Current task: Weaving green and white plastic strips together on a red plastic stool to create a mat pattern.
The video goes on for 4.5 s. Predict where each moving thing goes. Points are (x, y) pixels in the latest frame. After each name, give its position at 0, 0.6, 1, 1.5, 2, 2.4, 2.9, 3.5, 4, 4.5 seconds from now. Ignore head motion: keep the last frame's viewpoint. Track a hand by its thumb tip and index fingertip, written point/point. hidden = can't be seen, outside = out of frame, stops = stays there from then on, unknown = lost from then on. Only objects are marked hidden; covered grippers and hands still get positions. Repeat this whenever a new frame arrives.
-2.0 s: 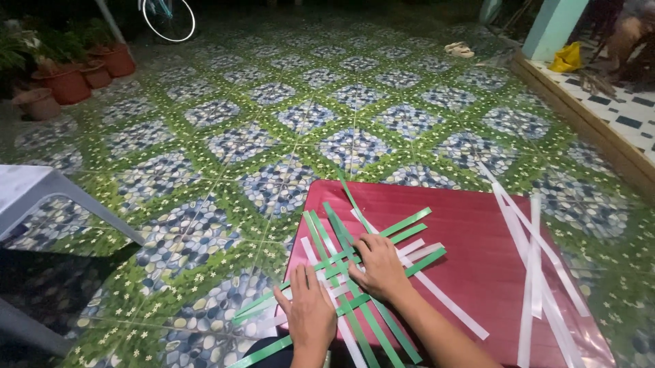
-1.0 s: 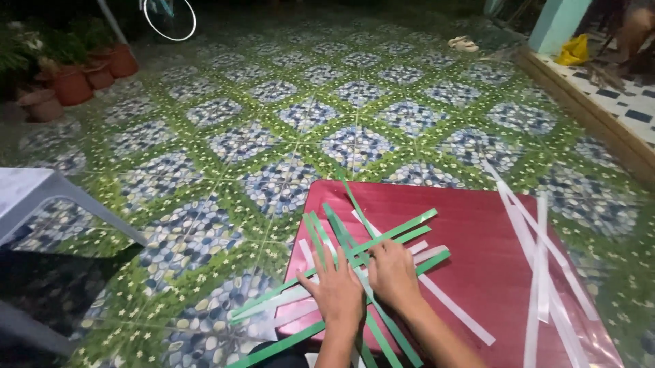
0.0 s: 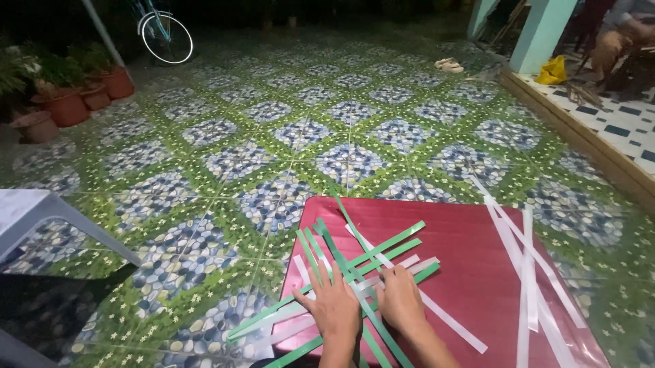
long green plastic strip: (382, 268) (367, 271) (366, 275) stops
right hand: (380, 286)/(382, 276) (384, 289)/(378, 292) (380, 292)/(375, 295) (387, 307)/(394, 282) (392, 313)/(400, 313) (393, 310)/(386, 294) (393, 321)/(390, 310) (397, 320)/(388, 313) (391, 320)/(388, 315) (407, 283)/(408, 279)

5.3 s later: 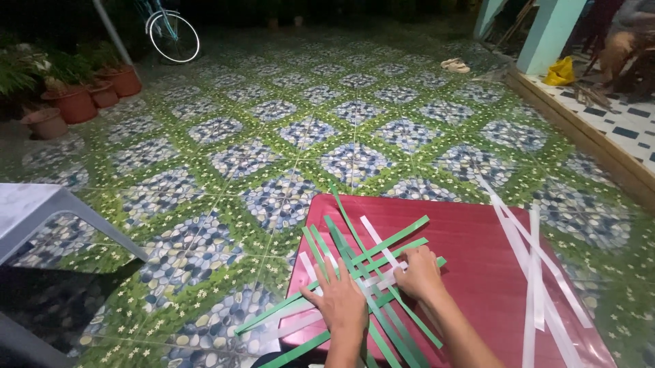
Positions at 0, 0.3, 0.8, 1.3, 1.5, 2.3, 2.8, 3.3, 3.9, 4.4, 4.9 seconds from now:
single white plastic strip: (405, 278) (414, 285) (414, 290) (406, 287) (405, 287) (406, 288) (410, 295) stops
left hand: (349, 281)/(339, 259) (350, 281)/(338, 259) (351, 280)/(339, 259) (350, 280)/(338, 259) (350, 280)/(338, 258) (349, 281)/(338, 259) (350, 281)/(340, 258) (351, 276)/(340, 259) (405, 306)/(404, 281) unknown
right hand: (399, 268)/(401, 258) (387, 266)/(383, 264) (393, 265)/(401, 270) (387, 266)/(402, 278) (383, 265)/(399, 276) (382, 267)/(394, 268) (467, 279)/(475, 265) (494, 309)/(505, 291) (491, 312)/(494, 291) (479, 316)/(483, 300) (408, 332)/(412, 317)

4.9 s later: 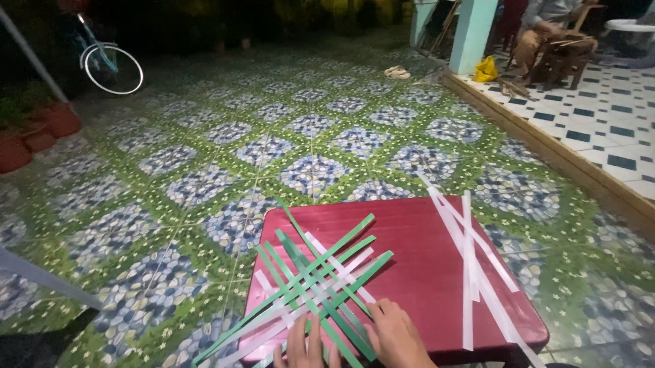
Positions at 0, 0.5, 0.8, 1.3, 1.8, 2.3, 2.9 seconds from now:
left hand: (334, 340)/(318, 316) (344, 315)/(331, 293) (345, 293)/(334, 275) (363, 302)/(350, 283) (353, 277)/(356, 271) (354, 285)/(358, 281) (355, 284)/(354, 277)
right hand: (366, 324)/(368, 310) (368, 327)/(368, 311) (367, 302)/(369, 290) (374, 292)/(371, 277) (455, 270)/(466, 258) (481, 279)/(480, 268) (476, 295)/(480, 299)

